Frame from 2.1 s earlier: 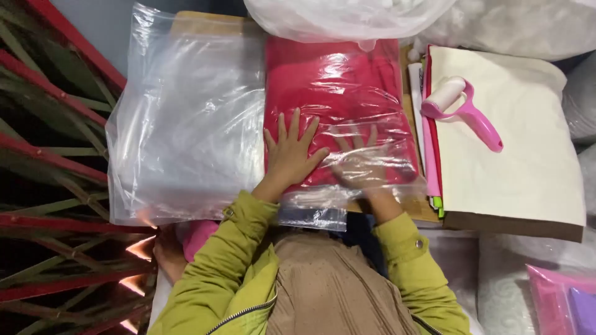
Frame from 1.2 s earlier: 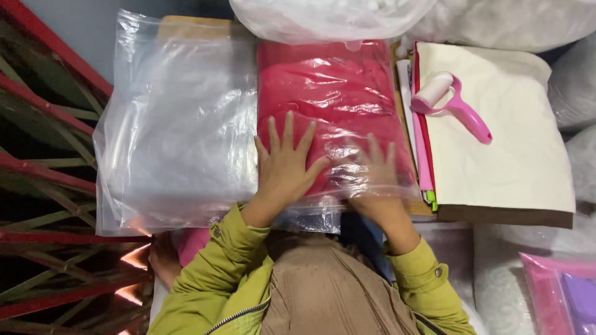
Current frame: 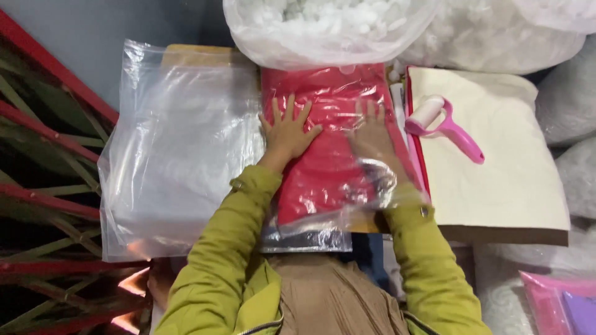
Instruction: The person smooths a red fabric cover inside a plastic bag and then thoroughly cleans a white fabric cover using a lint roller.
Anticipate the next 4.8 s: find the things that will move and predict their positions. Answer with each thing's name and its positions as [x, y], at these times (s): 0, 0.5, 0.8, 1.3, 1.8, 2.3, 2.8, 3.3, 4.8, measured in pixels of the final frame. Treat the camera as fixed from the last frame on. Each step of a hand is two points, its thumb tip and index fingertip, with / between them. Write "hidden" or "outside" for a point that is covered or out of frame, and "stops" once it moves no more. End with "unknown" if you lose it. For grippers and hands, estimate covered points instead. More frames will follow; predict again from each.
red fabric cover in clear plastic bag: [335, 144] [331, 134] [327, 132] [332, 143] [335, 138] [333, 138] [335, 147] [337, 142] [348, 150]
left hand: [322, 125]/[309, 104] [320, 141]/[309, 119] [306, 143]/[299, 119] [326, 183]/[320, 155] [322, 165]/[318, 143] [325, 116]/[315, 88] [337, 153]/[330, 118] [330, 184]/[325, 154] [330, 231]/[329, 229]
right hand: [349, 133]/[356, 107] [331, 137]/[334, 111] [338, 183]/[338, 160] [337, 229]/[334, 219] [353, 163]/[355, 140] [351, 112]/[357, 94] [352, 130]/[357, 109] [358, 175]/[365, 150] [336, 228]/[337, 227]

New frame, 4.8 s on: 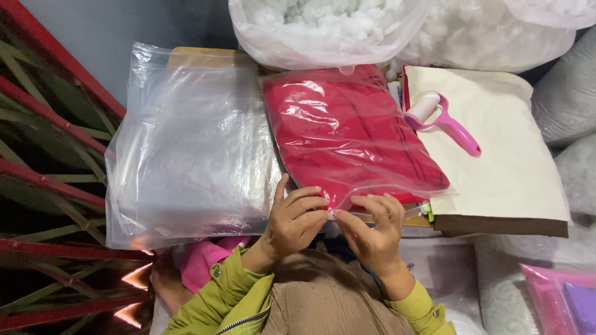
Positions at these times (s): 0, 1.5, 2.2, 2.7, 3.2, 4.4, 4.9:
red fabric cover in clear plastic bag: [346, 138] [345, 128] [337, 131] [331, 134] [325, 133] [327, 124] [322, 120]
left hand: [330, 216]/[329, 214] [323, 203]/[321, 205] [310, 196]/[305, 203] [307, 194]/[305, 200] [330, 203]/[331, 192] [315, 166]/[321, 159] [363, 165]/[359, 171]
right hand: [337, 215]/[337, 213] [345, 197]/[347, 185] [337, 194]/[338, 197] [373, 195]/[366, 191] [396, 193]/[391, 186] [408, 178]/[402, 176] [393, 168]/[397, 159]

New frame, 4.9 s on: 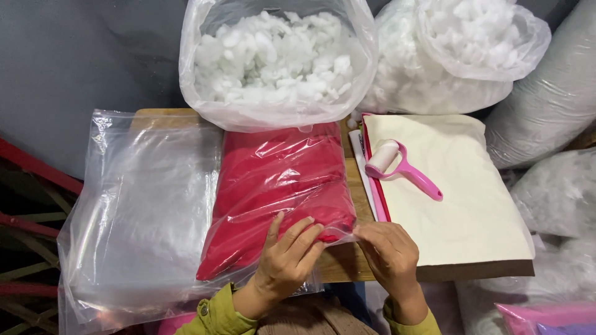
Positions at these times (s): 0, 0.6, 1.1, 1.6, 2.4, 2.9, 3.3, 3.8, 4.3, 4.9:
red fabric cover in clear plastic bag: [281, 194] [283, 191] [280, 194] [284, 193] [289, 194] [294, 194] [295, 195] [300, 193] [304, 190] [306, 189]
left hand: [325, 237]/[322, 243] [324, 242]/[326, 250] [320, 239]/[321, 249] [321, 238]/[319, 252] [322, 238]/[320, 251] [314, 236]/[315, 251] [315, 236]/[315, 251] [312, 236]/[312, 254] [308, 234]/[309, 249] [297, 241]/[299, 260]
right hand: [355, 237]/[357, 230] [360, 241]/[361, 240] [354, 243]/[353, 239] [350, 246]/[347, 244] [347, 241]/[349, 243] [360, 241]/[352, 239] [344, 239]/[345, 242] [343, 235]/[338, 239] [347, 237]/[343, 236] [333, 242]/[332, 242]

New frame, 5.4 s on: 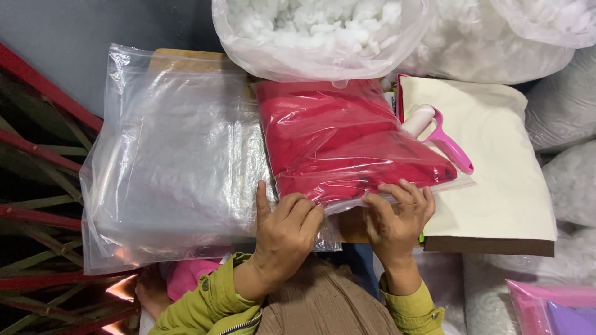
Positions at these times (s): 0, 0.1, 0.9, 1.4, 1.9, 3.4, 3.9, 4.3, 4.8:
red fabric cover in clear plastic bag: [341, 145] [340, 145] [339, 147] [341, 146] [342, 148] [337, 150] [332, 151] [328, 151] [326, 152]
left hand: [309, 199]/[315, 215] [316, 200]/[316, 214] [328, 209]/[322, 220] [331, 217]/[334, 211] [323, 226]/[326, 225] [313, 220]/[324, 208] [308, 219]/[322, 201] [307, 218]/[320, 199] [304, 214]/[322, 195]
right hand: [364, 198]/[367, 197] [356, 201]/[363, 198] [339, 215]/[338, 214] [344, 214]/[342, 213] [348, 214]/[348, 213] [328, 222]/[333, 221] [321, 219]/[332, 216] [325, 217]/[333, 217] [329, 217]/[331, 219]

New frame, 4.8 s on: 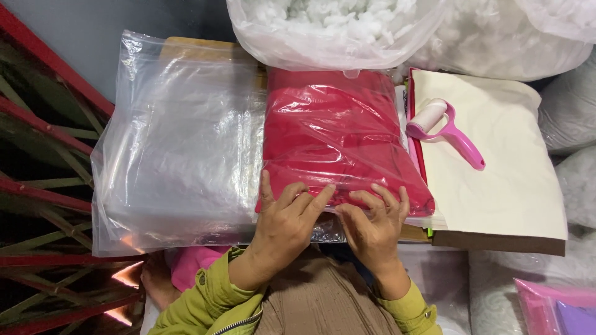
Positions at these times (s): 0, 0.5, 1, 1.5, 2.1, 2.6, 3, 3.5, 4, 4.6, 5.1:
red fabric cover in clear plastic bag: [337, 141] [333, 143] [325, 142] [318, 142] [312, 149] [307, 152] [307, 152] [314, 149] [327, 150] [329, 151] [345, 146]
left hand: [314, 203]/[332, 184] [323, 206]/[345, 191] [320, 203]/[340, 186] [320, 200]/[337, 184] [341, 218]/[350, 203] [351, 227]/[365, 214] [356, 229]/[372, 217] [330, 213]/[347, 199] [314, 203]/[329, 185] [342, 215]/[357, 202] [302, 215]/[314, 197]
right hand: [338, 207]/[339, 209] [338, 207]/[341, 208] [346, 207]/[352, 208] [376, 207]/[379, 209] [374, 221]/[378, 222] [366, 228]/[370, 230] [364, 229]/[368, 232] [395, 219]/[401, 222] [422, 212]/[436, 202] [365, 212]/[371, 213] [420, 195]/[425, 200]

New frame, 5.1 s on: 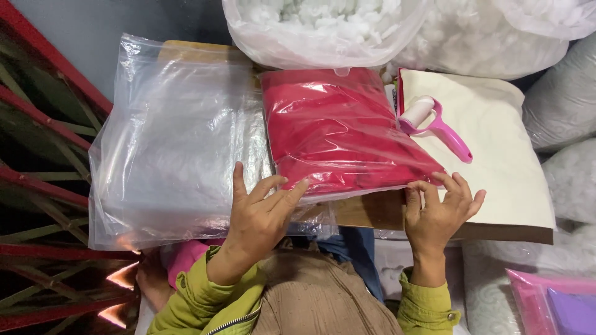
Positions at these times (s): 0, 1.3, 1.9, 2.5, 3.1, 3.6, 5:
red fabric cover in clear plastic bag: [337, 134] [348, 136] [346, 137] [346, 138] [345, 136] [333, 132] [313, 148]
left hand: [296, 198]/[307, 180] [320, 209]/[329, 193] [320, 213]/[327, 198] [320, 211]/[319, 212] [321, 210]/[318, 211] [263, 183]/[260, 184] [311, 196]/[311, 152]
right hand: [411, 182]/[416, 188] [339, 206]/[340, 206] [334, 212]/[337, 208] [326, 217]/[329, 214] [326, 209]/[329, 209] [378, 194]/[381, 194] [325, 194]/[325, 168]

